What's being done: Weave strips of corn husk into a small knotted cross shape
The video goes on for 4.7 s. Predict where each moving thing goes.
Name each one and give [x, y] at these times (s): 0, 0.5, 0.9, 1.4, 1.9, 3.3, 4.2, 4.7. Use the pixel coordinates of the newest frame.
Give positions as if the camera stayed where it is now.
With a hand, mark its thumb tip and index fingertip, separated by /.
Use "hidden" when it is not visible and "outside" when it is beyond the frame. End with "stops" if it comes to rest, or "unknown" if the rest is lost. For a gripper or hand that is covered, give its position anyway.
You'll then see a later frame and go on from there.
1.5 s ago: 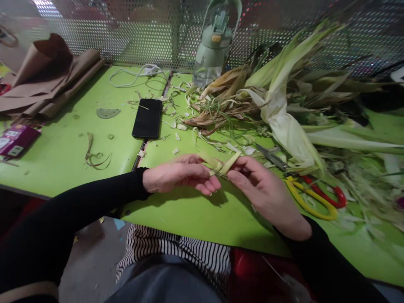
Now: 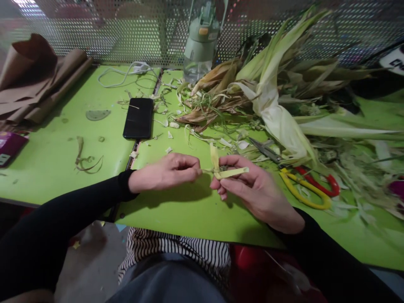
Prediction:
knotted corn husk cross: [218, 173] [207, 173] [205, 179] [212, 185] [213, 201] [210, 168] stops
left hand: [205, 175]/[192, 181] [217, 186]/[217, 174] [219, 197]/[215, 191] [227, 198]/[207, 204] [222, 197]/[223, 214] [216, 164]/[214, 171] [217, 170]/[223, 167] [211, 172]/[215, 171]
right hand: [217, 178]/[216, 165] [212, 171]/[219, 165] [210, 175]/[220, 190] [211, 173]/[211, 177] [210, 172]/[216, 179] [216, 169]/[224, 176] [202, 192]/[210, 209] [213, 171]/[219, 181]

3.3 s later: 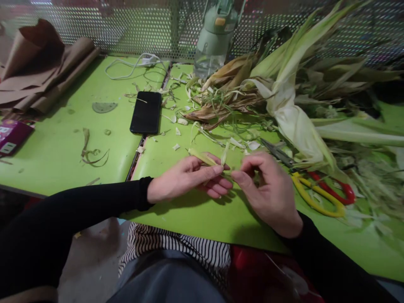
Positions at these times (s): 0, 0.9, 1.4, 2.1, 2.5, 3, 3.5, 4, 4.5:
knotted corn husk cross: [222, 169] [223, 172] [222, 169] [225, 175] [226, 182] [224, 181] [230, 185] [229, 183] [224, 171]
left hand: [230, 165]/[226, 172] [231, 172]/[237, 168] [223, 173]/[226, 172] [237, 182]/[225, 183] [233, 186]/[217, 189] [223, 184]/[220, 186] [231, 184]/[226, 197] [230, 179]/[223, 194] [225, 182]/[232, 179]
right hand: [228, 171]/[236, 178] [211, 193]/[219, 211] [225, 172]/[229, 183] [228, 188]/[244, 211] [234, 192]/[256, 217] [217, 198]/[234, 220] [237, 165]/[228, 176] [233, 174]/[233, 159] [232, 162]/[228, 168]

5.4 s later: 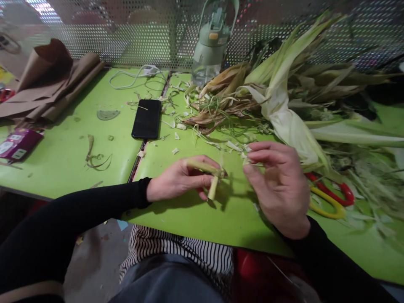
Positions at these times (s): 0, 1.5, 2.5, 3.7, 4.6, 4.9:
knotted corn husk cross: [220, 173] [219, 173] [211, 162] [215, 173] [214, 169] [210, 167]
left hand: [224, 180]/[218, 175] [221, 172]/[220, 169] [218, 167]/[211, 155] [224, 187]/[220, 177] [217, 173]/[221, 152] [219, 166]/[218, 162]
right hand: [241, 167]/[241, 158] [227, 180]/[226, 175] [224, 187]/[213, 182] [221, 177]/[222, 178] [210, 189]/[210, 180] [223, 179]/[219, 178]

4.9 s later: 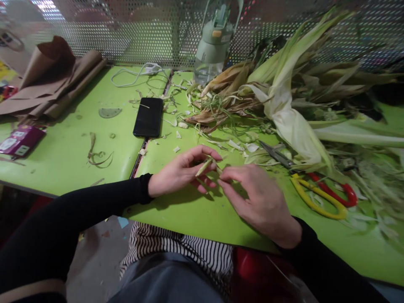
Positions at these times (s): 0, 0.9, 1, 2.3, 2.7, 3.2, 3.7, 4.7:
knotted corn husk cross: [212, 166] [216, 174] [215, 173] [214, 173] [215, 172] [220, 170] [221, 172] [222, 177]
left hand: [220, 164]/[220, 161] [220, 173]/[219, 167] [219, 174]/[218, 165] [215, 173]/[218, 163] [218, 183]/[222, 170] [225, 177]/[226, 166] [225, 169]/[215, 171] [221, 174]/[215, 174]
right hand: [224, 178]/[220, 176] [223, 177]/[221, 176] [224, 177]/[219, 174] [220, 183]/[214, 181] [215, 177]/[223, 177] [218, 173]/[223, 173] [220, 177]/[219, 168] [225, 174]/[228, 178]

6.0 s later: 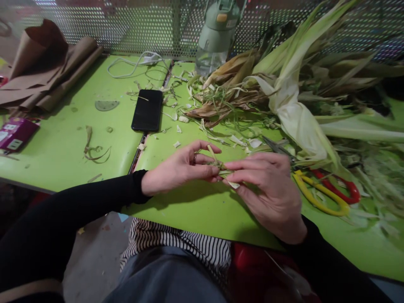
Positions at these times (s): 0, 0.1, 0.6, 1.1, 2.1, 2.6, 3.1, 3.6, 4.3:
knotted corn husk cross: [220, 167] [220, 168] [217, 174] [220, 172] [219, 174] [220, 173] [212, 181] [220, 174] [229, 186]
left hand: [225, 171]/[219, 154] [225, 171]/[218, 154] [217, 186]/[223, 167] [226, 184]/[220, 165] [223, 183]/[217, 165] [223, 182]/[215, 166] [216, 191]/[224, 165] [220, 181]/[227, 169] [230, 183]/[221, 180]
right hand: [230, 177]/[224, 179] [229, 180]/[223, 183] [224, 177]/[224, 178] [227, 174]/[229, 174] [233, 171]/[235, 169] [225, 178]/[225, 172] [216, 178]/[214, 180] [215, 178]/[219, 175] [232, 172]/[236, 182]

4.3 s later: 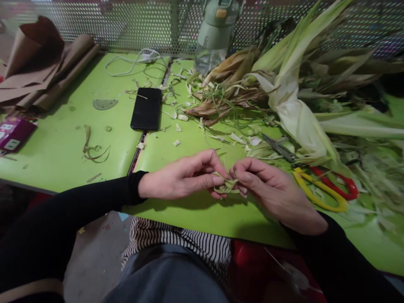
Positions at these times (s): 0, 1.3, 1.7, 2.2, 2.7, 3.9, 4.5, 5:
knotted corn husk cross: [230, 184] [216, 182] [217, 180] [217, 175] [217, 176] [222, 166] stops
left hand: [231, 181]/[222, 178] [217, 185]/[217, 174] [220, 187]/[216, 175] [223, 180]/[222, 173] [220, 182]/[220, 172] [229, 171]/[214, 168] [220, 176]/[216, 167] [225, 167]/[214, 162]
right hand: [233, 170]/[237, 181] [221, 183]/[221, 185] [220, 180]/[220, 182] [222, 176]/[229, 176] [227, 177]/[224, 181] [223, 174]/[221, 163] [225, 171]/[225, 170] [229, 169]/[224, 165]

